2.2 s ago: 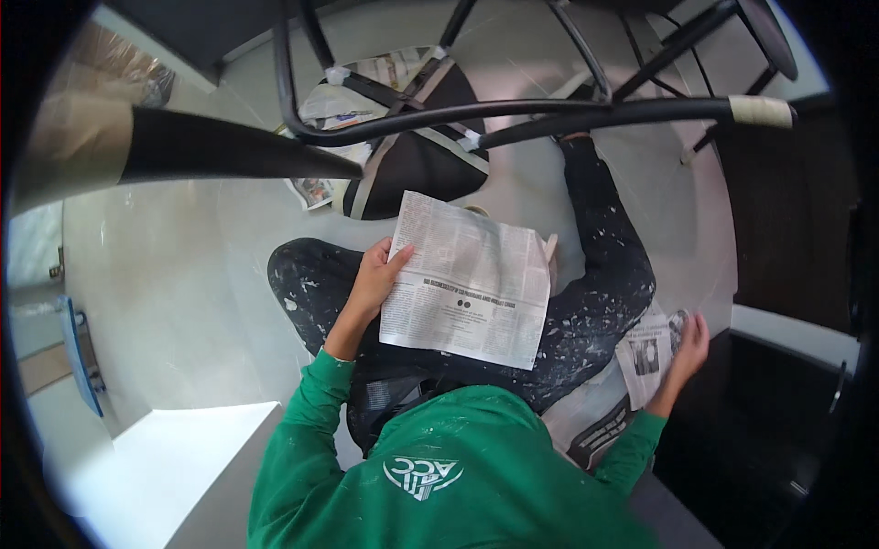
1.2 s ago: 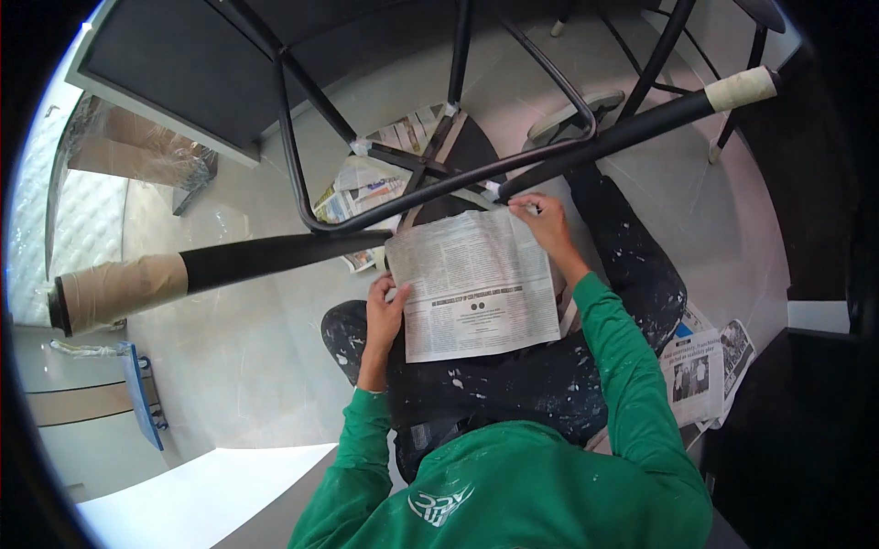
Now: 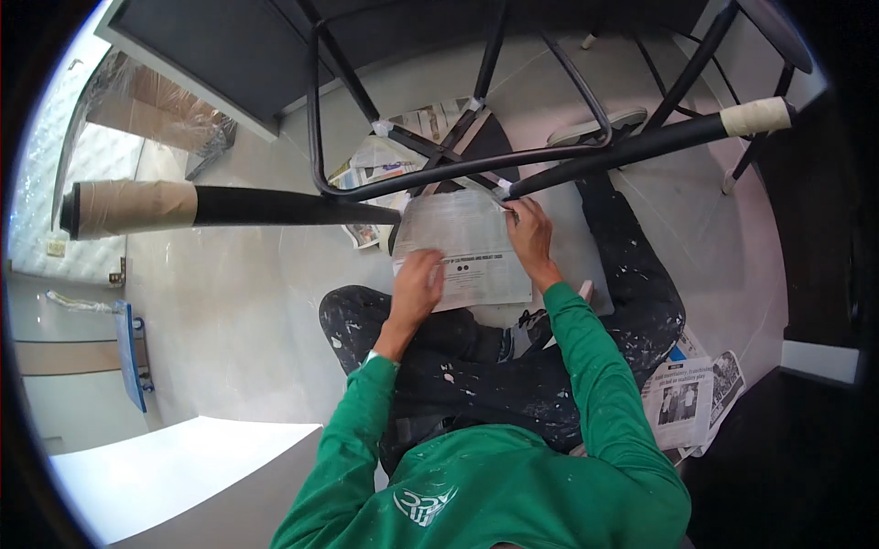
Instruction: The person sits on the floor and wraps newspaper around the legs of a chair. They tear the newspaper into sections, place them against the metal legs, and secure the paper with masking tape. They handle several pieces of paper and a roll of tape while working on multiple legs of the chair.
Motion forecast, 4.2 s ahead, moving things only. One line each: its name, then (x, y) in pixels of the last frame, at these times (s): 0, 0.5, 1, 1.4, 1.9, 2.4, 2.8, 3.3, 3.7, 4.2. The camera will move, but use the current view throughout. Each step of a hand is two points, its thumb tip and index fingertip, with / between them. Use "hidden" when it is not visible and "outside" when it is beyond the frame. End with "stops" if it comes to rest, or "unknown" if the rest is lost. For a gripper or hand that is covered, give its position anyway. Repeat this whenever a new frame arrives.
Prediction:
left hand: (435, 265)/(432, 247) (458, 229)/(458, 203) (458, 193)/(441, 187) (444, 186)/(436, 178) (450, 196)/(451, 182) (446, 186)/(439, 181) (452, 184)/(442, 177) (453, 187)/(443, 178) (455, 214)/(450, 189) (454, 215)/(456, 190)
right hand: (507, 212)/(507, 204) (501, 221)/(495, 214) (494, 232)/(486, 225) (510, 218)/(507, 208) (510, 220)/(504, 212) (508, 224)/(502, 217) (502, 228)/(497, 222) (499, 234)/(493, 225) stops

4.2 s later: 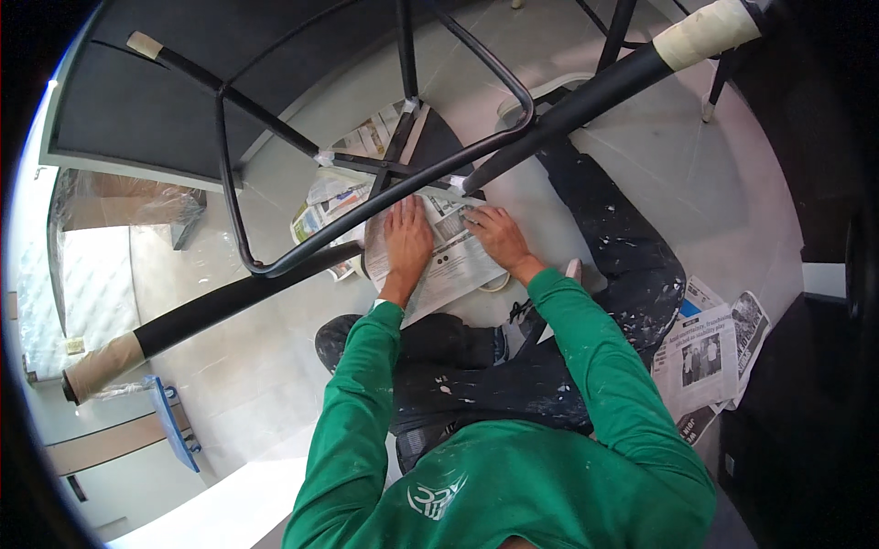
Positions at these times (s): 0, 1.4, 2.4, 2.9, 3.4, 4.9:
roll of masking tape: (494, 281) hidden (480, 243) (484, 231) (454, 225) (455, 219)
left hand: (423, 222)/(417, 196) (459, 223)/(423, 189) (460, 223)/(416, 192) (458, 219)/(414, 190) (451, 223)/(417, 191) (429, 230)/(424, 210)
right hand: (477, 233)/(469, 224) (472, 252)/(476, 220) (493, 267)/(493, 259) (496, 255)/(491, 247) (462, 251)/(454, 228) (460, 245)/(456, 226)

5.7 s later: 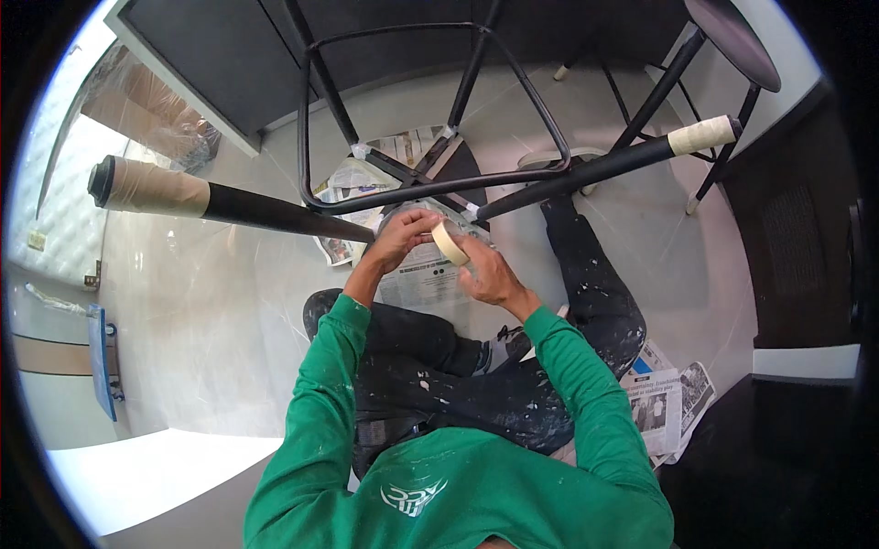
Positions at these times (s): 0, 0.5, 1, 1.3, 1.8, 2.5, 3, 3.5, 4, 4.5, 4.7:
roll of masking tape: (450, 243) (454, 230) (472, 228) (478, 226) hidden hidden hidden hidden hidden hidden hidden
left hand: (432, 215)/(443, 218) (432, 205)/(437, 207) (412, 186)/(411, 186) (409, 189)/(407, 186) (418, 196)/(412, 186) (416, 203)/(413, 187) (417, 200)/(415, 188) (434, 229)/(425, 203) (437, 229)/(425, 201) (450, 246)/(444, 214) (454, 251)/(447, 216)
right hand: (464, 272)/(454, 239) (467, 255)/(457, 226) (461, 233)/(463, 204) (472, 232)/(465, 215) (461, 234)/(457, 227) (450, 229)/(453, 233) (449, 230)/(452, 232) (445, 230)/(449, 231) (446, 232)/(450, 232) stops

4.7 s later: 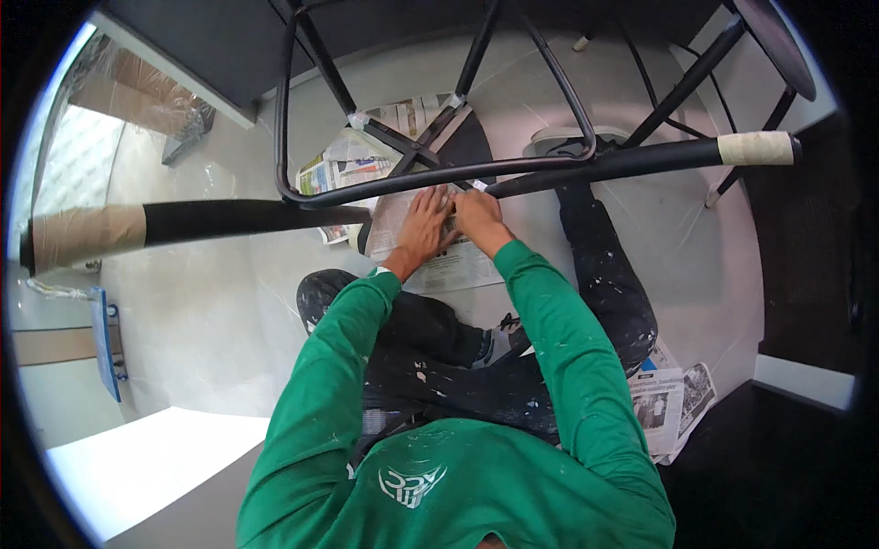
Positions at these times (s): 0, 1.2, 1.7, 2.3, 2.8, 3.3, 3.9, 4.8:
newspaper sheet with dense text: (445, 253) (445, 253) (445, 253) (445, 253) (445, 253) (445, 253) (445, 253) (425, 242)
left hand: (460, 230)/(454, 192) (469, 229)/(458, 190) (499, 250)/(503, 214) (492, 247)/(501, 214) (501, 258)/(506, 224) (391, 283)/(379, 259) (373, 276)/(355, 254) (388, 221)/(374, 207)
right hand: (458, 209)/(462, 207) (515, 217)/(518, 215) (510, 219)/(516, 218) (505, 219)/(512, 223) (525, 238)/(529, 221) (490, 211)/(497, 209) (500, 206)/(500, 204) (444, 207)/(438, 186)

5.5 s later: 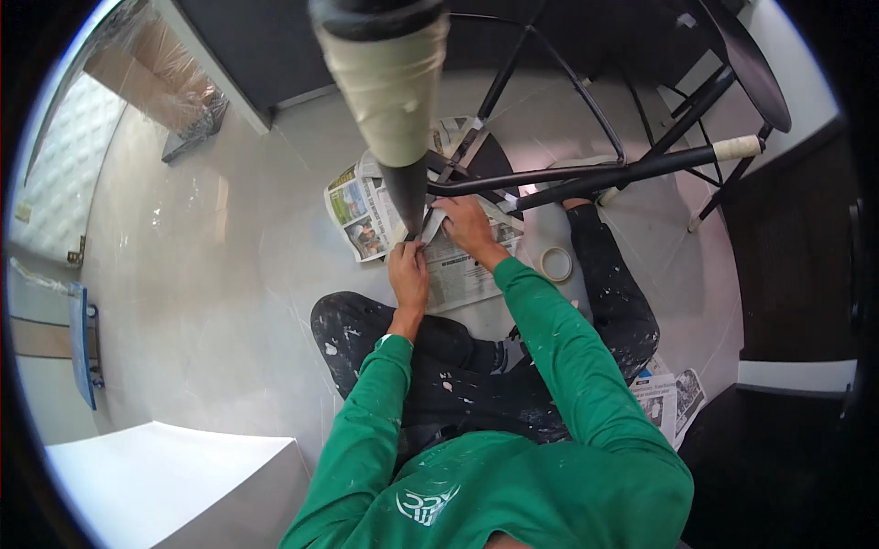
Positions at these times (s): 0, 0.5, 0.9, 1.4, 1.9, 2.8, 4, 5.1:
roll of masking tape: (555, 264) (555, 264) (555, 264) (555, 264) (555, 264) (553, 259) (431, 249) (396, 270)
left hand: (419, 253)/(418, 243) (419, 255)/(421, 240) (419, 257)/(424, 244) (419, 260)/(425, 241) (438, 278)/(432, 242) (430, 284)/(427, 249) (431, 267)/(422, 247) (408, 263)/(401, 276)
right hand: (449, 219)/(440, 207) (459, 244)/(456, 230) (457, 248)/(451, 223) (445, 271)/(438, 216) (445, 279)/(437, 219) (545, 273)/(548, 264) (438, 226)/(439, 224) (450, 180)/(450, 180)

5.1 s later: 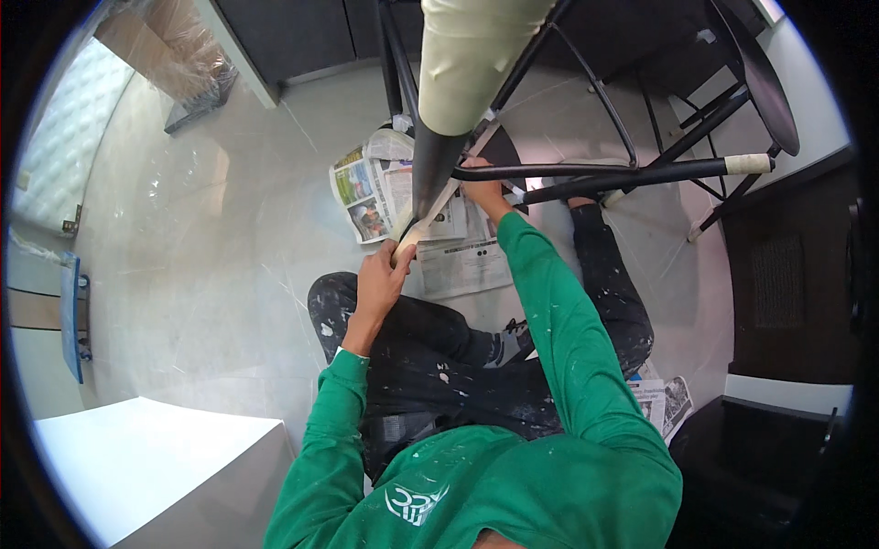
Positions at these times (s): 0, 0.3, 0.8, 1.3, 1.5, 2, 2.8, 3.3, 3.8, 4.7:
left hand: (414, 247)/(405, 259) (413, 249)/(403, 260) (417, 245)/(406, 254) (415, 246)/(405, 254) (416, 246)/(405, 254) (417, 247)/(403, 254) (413, 248)/(406, 243) (411, 242)/(408, 244) (405, 240)/(400, 239) (407, 240)/(400, 238)
right hand: (462, 167)/(462, 167) (463, 170)/(468, 170) (467, 174)/(467, 169) (466, 176)/(465, 171) (466, 176)/(466, 171) (469, 175)/(470, 171) (445, 211)/(456, 182) (433, 223)/(458, 179) (432, 226)/(459, 179) (432, 234)/(441, 196)

